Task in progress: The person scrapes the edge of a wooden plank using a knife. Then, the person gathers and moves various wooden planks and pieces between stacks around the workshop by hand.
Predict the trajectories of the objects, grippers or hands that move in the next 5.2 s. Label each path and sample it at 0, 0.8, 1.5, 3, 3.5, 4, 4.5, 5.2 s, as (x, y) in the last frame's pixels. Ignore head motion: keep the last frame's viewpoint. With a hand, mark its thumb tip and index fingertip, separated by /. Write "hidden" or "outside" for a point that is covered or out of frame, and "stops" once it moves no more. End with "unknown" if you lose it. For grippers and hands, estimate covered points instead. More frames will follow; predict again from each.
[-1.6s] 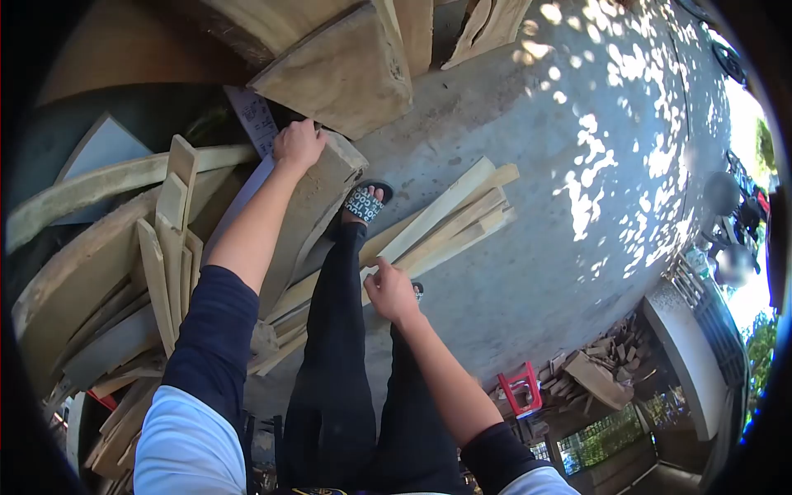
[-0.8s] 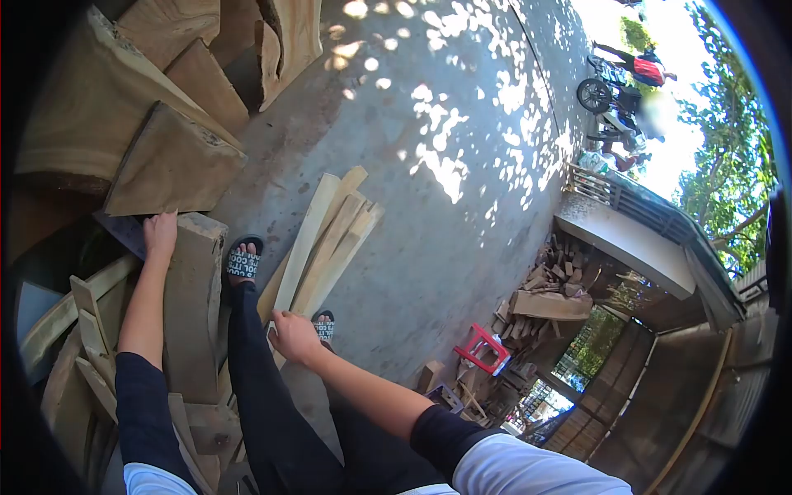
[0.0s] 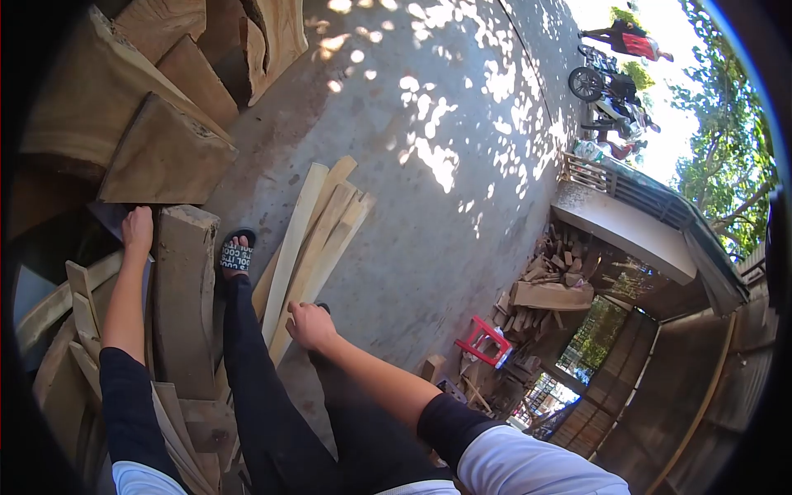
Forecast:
long dark knife: hidden (155, 245) (427, 414) (292, 476) (264, 487) outside outside outside
left hand: (144, 212)/(144, 218) (162, 269)/(157, 282) (443, 450)/(437, 449) (353, 472)/(355, 467) outside outside outside outside
right hand: (292, 320)/(296, 310) (274, 321)/(273, 305) (422, 377)/(424, 367) (309, 478)/(309, 471) (282, 493)/(282, 486) outside outside outside

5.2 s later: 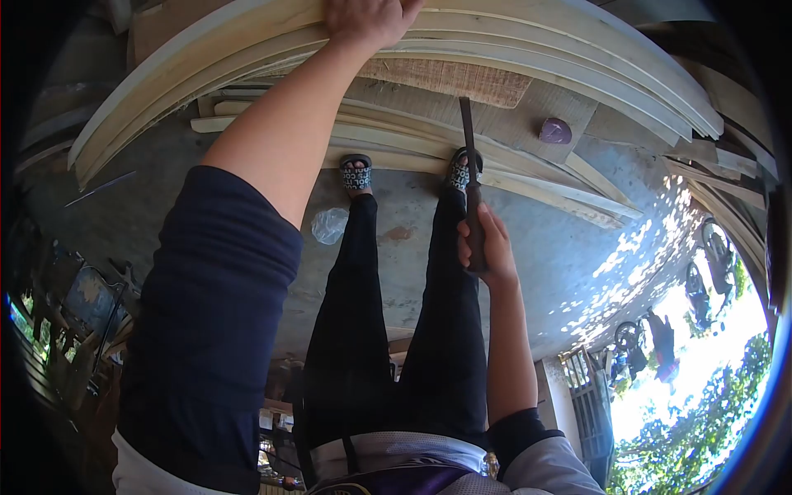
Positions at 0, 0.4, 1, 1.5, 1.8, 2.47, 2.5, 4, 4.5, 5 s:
long dark knife: (471, 179) (494, 190) (463, 181) (476, 191) (454, 174) (454, 202) (456, 209) (538, 191) hidden hidden
left hand: outside outside outside outside outside outside outside (295, 372)/(291, 362) unknown
right hand: (481, 207)/(467, 194) (498, 232)/(509, 217) (476, 201)/(452, 191) (476, 230)/(485, 213) (447, 202)/(460, 186) (453, 216)/(440, 209) (454, 222)/(442, 215) (483, 356)/(484, 350) unknown

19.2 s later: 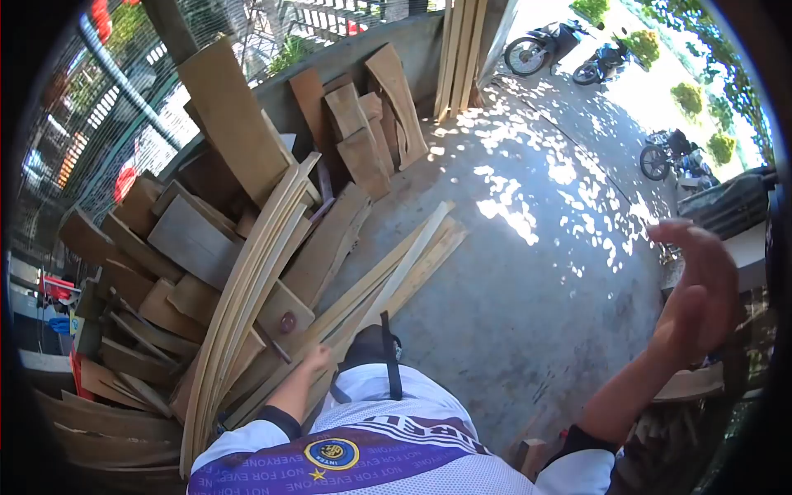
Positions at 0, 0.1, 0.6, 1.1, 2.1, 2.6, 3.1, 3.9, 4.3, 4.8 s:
wavy-edged wooden slab: (400, 104) (400, 104) (400, 104) (400, 104) (390, 100) (392, 104) (418, 104) (434, 131) (439, 143) (465, 207)
left hand: (332, 351)/(328, 351) (340, 365)/(334, 366) (456, 199)/(449, 200) (468, 189)/(461, 194) (385, 52)/(373, 51) (387, 55)/(372, 52) (418, 56)/(408, 52) (456, 87)/(454, 90) (473, 92)/(469, 97) (512, 168)/(506, 176)
right hand: (699, 300)/(699, 220) (674, 238)/(672, 219) (560, 293)/(561, 295) (572, 217)/(571, 220) (533, 96)/(533, 101) (534, 78)/(530, 80) (514, 69)/(512, 71) (523, 87)/(522, 90) (520, 100)/(517, 103) (515, 157)/(515, 169)

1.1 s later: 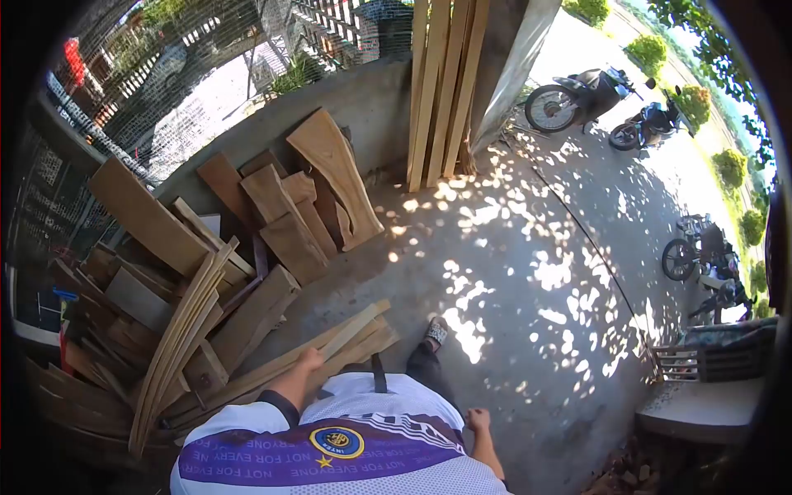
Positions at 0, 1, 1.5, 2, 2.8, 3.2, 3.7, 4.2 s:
wavy-edged wooden slab: (339, 176) (333, 170) (338, 173) (361, 183) (369, 225) (362, 249) (372, 334) (333, 426)
left hand: (327, 356)/(323, 356) (300, 130)/(288, 129) (312, 129)/(296, 123) (331, 141)/(322, 133) (361, 202)/(359, 205) (366, 224)/(360, 230) (352, 376)/(349, 376) (310, 483)/(311, 482)
right hand: (470, 408)/(471, 408) (496, 212)/(495, 217) (508, 179)/(503, 180) (483, 158)/(482, 160) (492, 189)/(491, 191) (474, 215)/(471, 216) (413, 322)/(418, 329) (335, 422)/(350, 426)

